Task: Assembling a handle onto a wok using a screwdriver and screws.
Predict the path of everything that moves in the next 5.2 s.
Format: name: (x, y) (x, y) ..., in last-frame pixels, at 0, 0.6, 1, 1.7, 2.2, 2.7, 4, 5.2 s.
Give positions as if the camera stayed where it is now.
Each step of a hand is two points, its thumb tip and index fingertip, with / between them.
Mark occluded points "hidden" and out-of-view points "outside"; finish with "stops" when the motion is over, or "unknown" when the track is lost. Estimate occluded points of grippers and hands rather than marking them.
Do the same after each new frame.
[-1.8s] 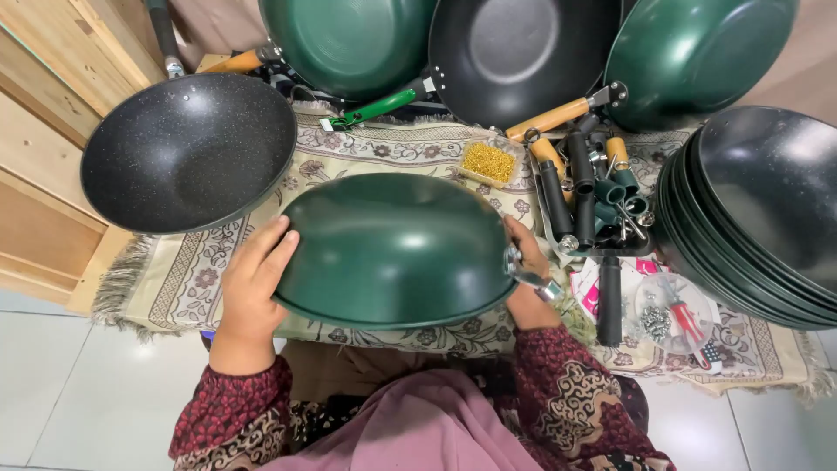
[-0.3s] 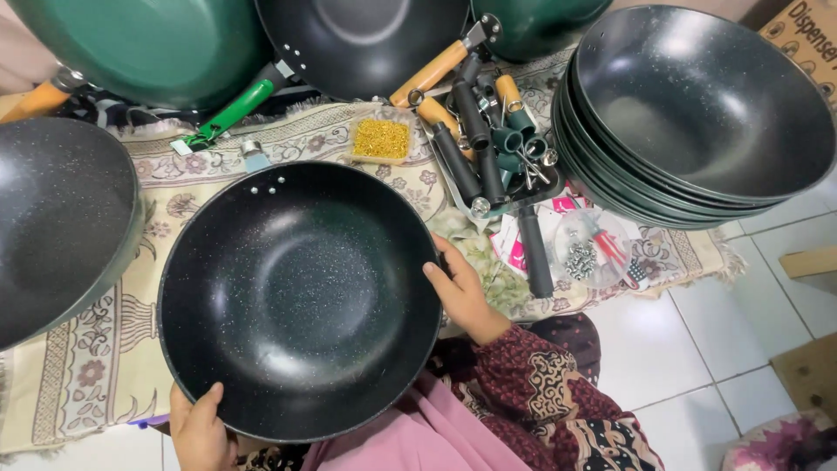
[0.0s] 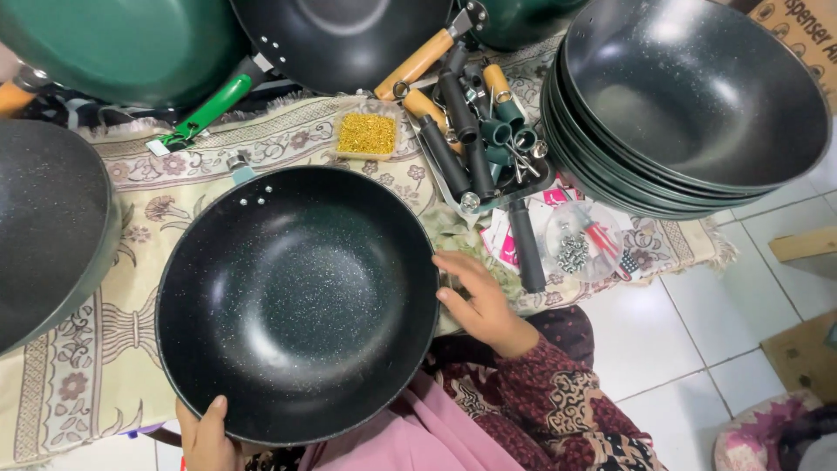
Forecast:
green wok with black speckled interior: (297, 305) (315, 291) (317, 293) (321, 292) (328, 292) (327, 295) (338, 293) (308, 291)
black wok handle: (526, 245) (527, 245) (526, 246) (528, 254) (515, 254) (474, 248) (481, 256) (481, 256)
left hand: (219, 399)/(189, 373) (253, 393)/(219, 365) (241, 397)/(201, 361) (207, 395)/(165, 367) (227, 383)/(184, 356) (228, 385)/(184, 357) (232, 223)/(227, 192) (203, 246)/(202, 202)
right hand: (442, 289)/(436, 259) (527, 292)/(539, 271) (515, 278)/(540, 257) (533, 292)/(547, 266) (526, 291)/(538, 262) (481, 275)/(489, 250) (441, 326)/(426, 297) (642, 287)/(639, 275)

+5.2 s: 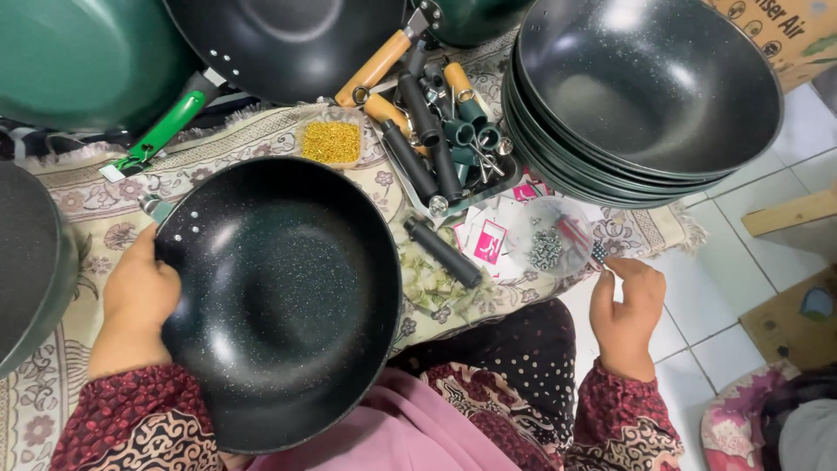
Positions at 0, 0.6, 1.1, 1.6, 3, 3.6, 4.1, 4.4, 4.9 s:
green wok with black speckled interior: (275, 304) (286, 304) (307, 290) (301, 289) (302, 292) (305, 290) (307, 290) (298, 293) (307, 290)
red and white flag-pattern screwdriver: (577, 237) (592, 245) (671, 308) (285, 262) (246, 241) (242, 242) (247, 244) (239, 243) (247, 238)
left hand: (155, 267)/(152, 221) (170, 256)/(165, 208) (174, 248)/(169, 209) (172, 238)/(175, 205) (189, 228)/(196, 219) (192, 229)/(201, 221) (184, 226)/(192, 205) (175, 224)/(179, 209) (196, 228)/(203, 218)
right hand: (607, 273)/(603, 260) (598, 259)/(603, 238) (675, 337)/(680, 305) (317, 278)/(293, 252) (277, 257)/(262, 235) (274, 256)/(255, 240) (294, 267)/(270, 257) (282, 262)/(258, 251) (271, 253)/(272, 231)

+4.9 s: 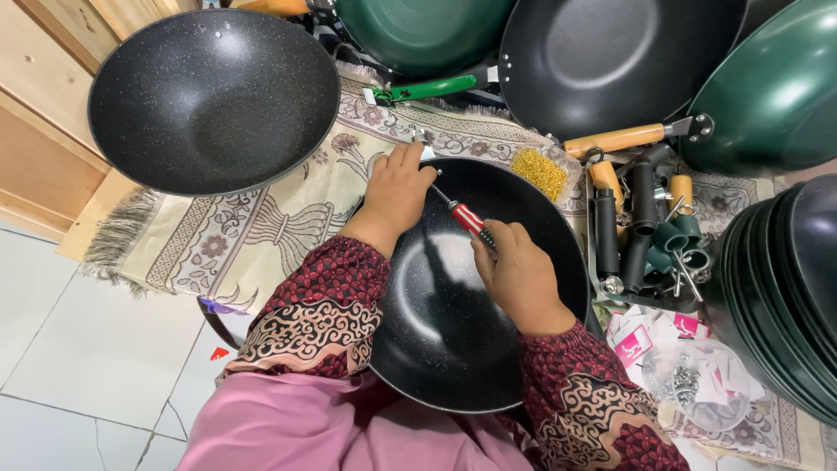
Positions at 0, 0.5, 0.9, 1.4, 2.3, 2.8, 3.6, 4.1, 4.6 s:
right hand: (478, 243)/(488, 226) (481, 257)/(475, 237) (479, 248)/(481, 224) (495, 247)/(490, 227) (485, 246)/(479, 229) (481, 247)/(475, 229) (486, 252)/(477, 241) (474, 253)/(488, 232) (486, 243)/(495, 225)

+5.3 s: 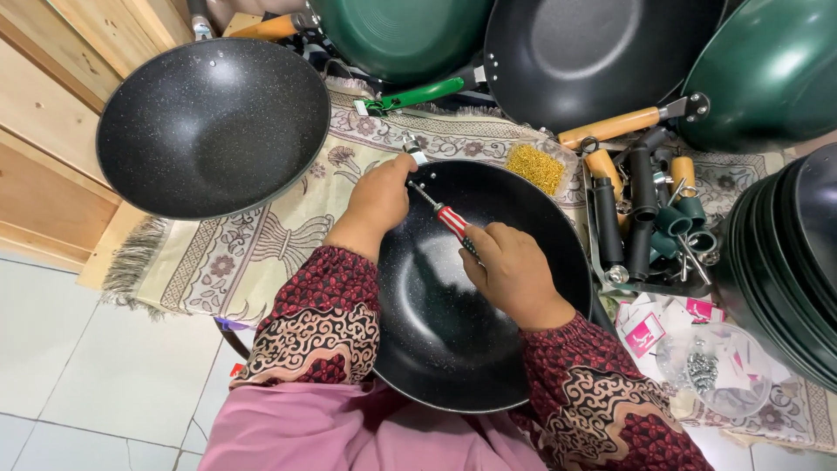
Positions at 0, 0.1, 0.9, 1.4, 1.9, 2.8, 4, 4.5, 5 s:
green wok with black speckled interior: (471, 285) (470, 286) (471, 285) (469, 285) (468, 285) (464, 288) (441, 289) (411, 277) (408, 268)
red and white flag-pattern screwdriver: (451, 220) (450, 220) (446, 224) (447, 220) (449, 221) (492, 224) (570, 324) (564, 313) (564, 313)
left hand: (401, 189)/(410, 171) (402, 189)/(411, 170) (403, 189)/(411, 173) (403, 189)/(412, 175) (397, 190)/(408, 183) (405, 198)/(414, 171) (385, 404)/(397, 397) (369, 392)/(377, 368) (384, 396)/(390, 376)
right hand: (466, 249)/(468, 232) (465, 249)/(468, 232) (457, 258)/(449, 251) (472, 255)/(458, 239) (461, 255)/(469, 228) (510, 252)/(516, 220) (566, 342)/(590, 314) (477, 379)/(497, 368) (480, 367)/(491, 348)

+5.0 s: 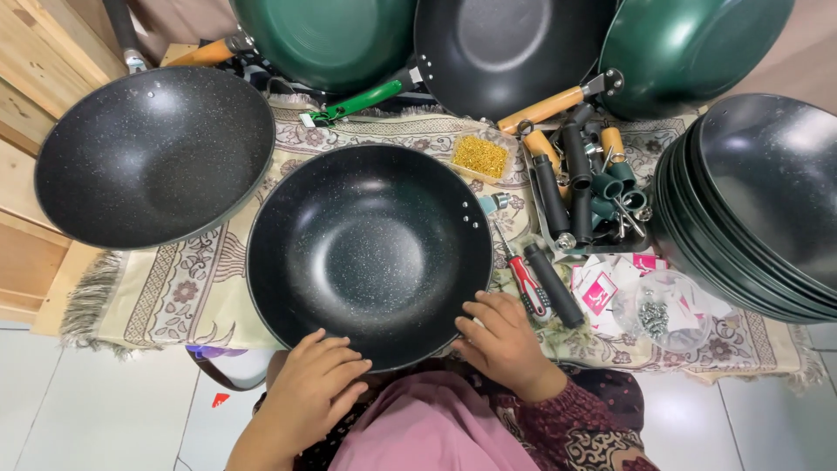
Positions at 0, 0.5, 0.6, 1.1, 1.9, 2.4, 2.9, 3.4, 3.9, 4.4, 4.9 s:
green wok with black speckled interior: (370, 258) (370, 252) (370, 248) (364, 236) (360, 233) (366, 232) (366, 234) (361, 232) (369, 226) stops
black wok handle: (551, 195) (551, 195) (551, 195) (551, 195) (541, 184) (564, 193) (578, 263) (576, 292) (572, 318) (559, 321) (557, 319)
left hand: (366, 385)/(369, 366) (343, 367)/(348, 357) (342, 361)/(345, 348) (322, 341)/(329, 329) (455, 403)/(462, 389) (483, 310)/(487, 292) (488, 275)/(506, 281) (492, 268)/(516, 278) (497, 282)/(517, 273) stops
right hand: (452, 341)/(461, 322) (463, 325)/(473, 306) (452, 329)/(464, 309) (510, 263)/(509, 261) (546, 208)/(556, 182) (566, 215)/(584, 182) (569, 287)/(588, 262) (578, 317)/(584, 291) (570, 339)/(584, 306) (556, 339)/(573, 313) (554, 332)/(570, 315)

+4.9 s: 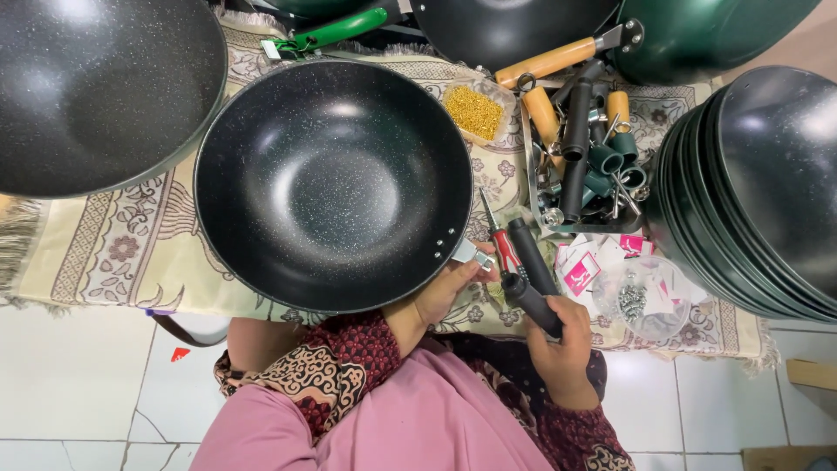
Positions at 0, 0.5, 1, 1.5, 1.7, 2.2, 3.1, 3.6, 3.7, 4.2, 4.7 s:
black wok handle: (534, 304) (534, 310) (525, 293) (521, 289) (522, 287) (520, 285) (509, 274) (519, 281) (521, 283) (547, 274) (568, 281)
left hand: (479, 262)/(494, 252) (476, 260)/(493, 252) (476, 261)/(491, 254) (479, 258)/(493, 257) (479, 255)/(494, 264) (474, 261)/(489, 254) (475, 262)/(493, 250) (487, 334)/(489, 319) (486, 328)/(487, 316) (447, 277)/(473, 245) (501, 292)/(548, 261)
right hand: (529, 315)/(549, 301) (529, 314)/(548, 305) (536, 309)/(547, 294) (530, 300)/(541, 287) (537, 302)/(546, 284) (536, 306)/(546, 283) (528, 297)/(531, 267) (534, 293)/(541, 275) (543, 300)/(548, 275) (555, 286)/(577, 270) (553, 287)/(572, 269)

